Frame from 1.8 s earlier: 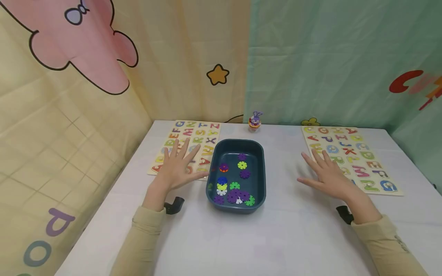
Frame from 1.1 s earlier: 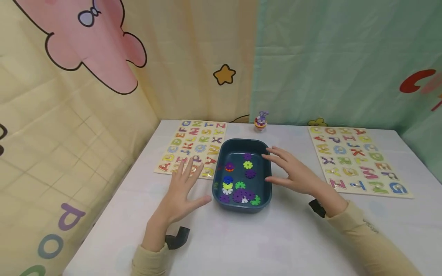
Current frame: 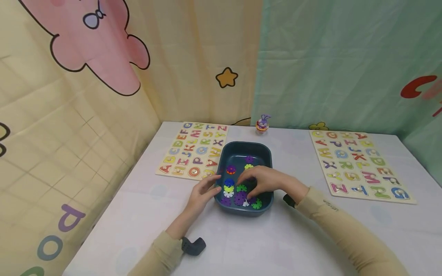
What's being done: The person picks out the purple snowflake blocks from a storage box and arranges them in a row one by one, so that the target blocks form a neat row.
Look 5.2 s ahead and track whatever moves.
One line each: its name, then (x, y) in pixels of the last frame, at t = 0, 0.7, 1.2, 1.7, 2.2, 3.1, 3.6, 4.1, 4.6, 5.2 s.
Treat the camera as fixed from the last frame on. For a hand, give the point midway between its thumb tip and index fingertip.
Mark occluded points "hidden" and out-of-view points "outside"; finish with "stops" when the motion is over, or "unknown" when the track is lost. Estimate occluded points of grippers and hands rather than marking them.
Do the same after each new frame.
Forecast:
purple snowflake block: (240, 199) (240, 199) (239, 199) (238, 190) (269, 167) (286, 203) (287, 207) stops
right hand: (241, 193) (236, 199) (236, 202) (236, 191) (268, 170) (285, 205) (286, 209) stops

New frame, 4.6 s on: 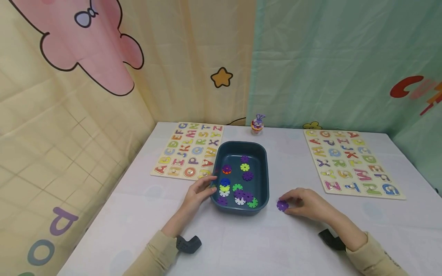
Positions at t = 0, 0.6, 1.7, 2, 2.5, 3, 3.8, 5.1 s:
purple snowflake block: (247, 176) (247, 176) (247, 176) (247, 176) (246, 175) (244, 172) (261, 164) (296, 203)
right hand: (282, 208) (282, 208) (248, 171) (243, 174) (242, 177) (240, 173) (257, 166) (293, 207)

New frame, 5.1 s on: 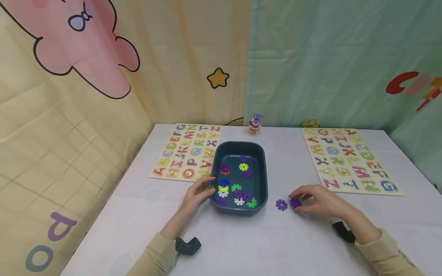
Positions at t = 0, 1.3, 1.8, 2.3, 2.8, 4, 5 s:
right hand: (292, 206) (292, 207) (292, 207) (292, 203) (276, 178) (234, 196) (233, 195)

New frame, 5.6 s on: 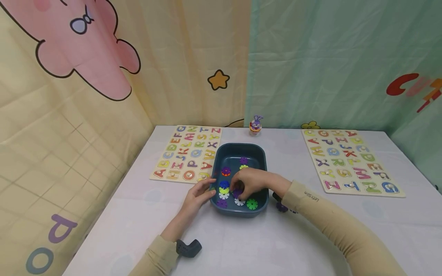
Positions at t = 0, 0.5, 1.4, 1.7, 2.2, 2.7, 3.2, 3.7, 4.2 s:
purple snowflake block: (237, 193) (242, 186) (293, 186) (304, 192) (307, 202) (308, 206) stops
right hand: (233, 197) (238, 187) (290, 188) (302, 195) (306, 205) (306, 208) stops

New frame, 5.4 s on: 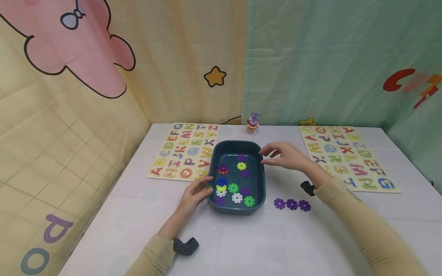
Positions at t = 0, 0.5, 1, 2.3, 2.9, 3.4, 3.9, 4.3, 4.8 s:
right hand: (260, 159) (240, 159) (237, 161) (237, 162) (236, 164) (235, 162) (240, 164) (244, 164) (245, 163)

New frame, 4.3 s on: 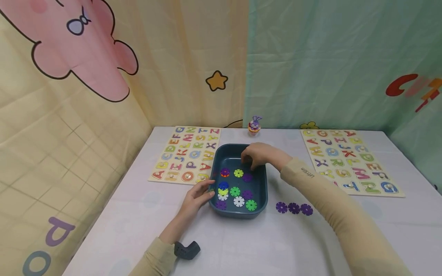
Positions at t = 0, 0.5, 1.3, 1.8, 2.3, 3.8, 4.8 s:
purple snowflake block: (247, 161) (247, 161) (246, 162) (244, 162) (246, 158) (319, 199) (320, 208)
right hand: (245, 167) (246, 166) (245, 167) (241, 168) (242, 162) (319, 202) (318, 212)

